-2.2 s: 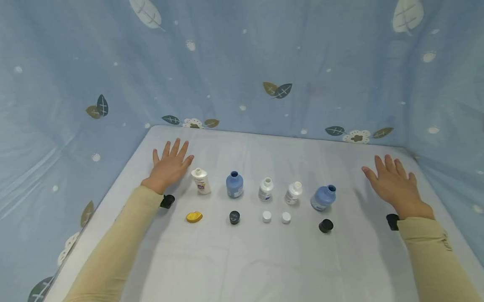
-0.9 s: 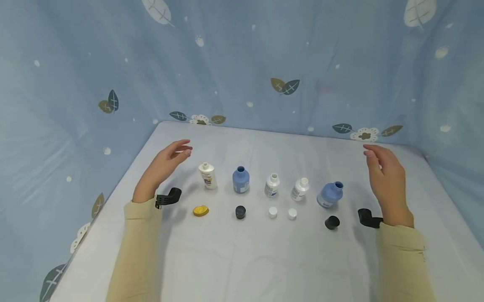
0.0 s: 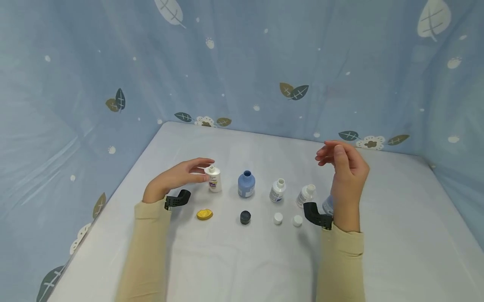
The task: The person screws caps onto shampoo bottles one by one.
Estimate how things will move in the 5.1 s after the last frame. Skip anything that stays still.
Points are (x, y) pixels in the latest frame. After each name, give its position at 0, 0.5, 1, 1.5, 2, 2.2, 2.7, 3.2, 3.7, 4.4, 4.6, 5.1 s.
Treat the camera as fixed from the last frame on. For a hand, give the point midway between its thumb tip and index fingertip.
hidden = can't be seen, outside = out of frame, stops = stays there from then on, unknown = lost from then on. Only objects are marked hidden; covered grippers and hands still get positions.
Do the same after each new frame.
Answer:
yellow oval bottle cap: (205, 214) (205, 214) (205, 214) (205, 214) (205, 214) (205, 214) (204, 219) (207, 209) (207, 201) (209, 193) (211, 191) (213, 178)
right hand: (331, 145) (283, 152) (232, 178) (209, 195) (206, 206) (199, 214) (197, 224) (202, 213) (204, 204) (204, 195) (204, 192) (209, 178)

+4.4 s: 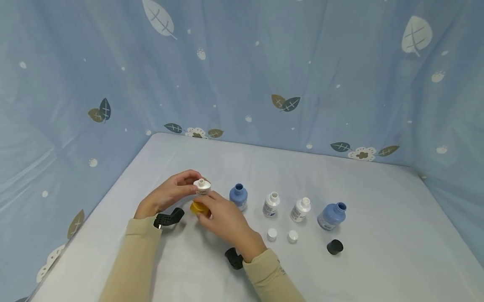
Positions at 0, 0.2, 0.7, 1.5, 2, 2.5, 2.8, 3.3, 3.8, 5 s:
yellow oval bottle cap: (199, 207) (200, 204) (203, 191) (220, 168) (205, 176) (201, 178) stops
right hand: (193, 209) (193, 205) (198, 191) (214, 168) (199, 176) (196, 179) (195, 180) (197, 181) stops

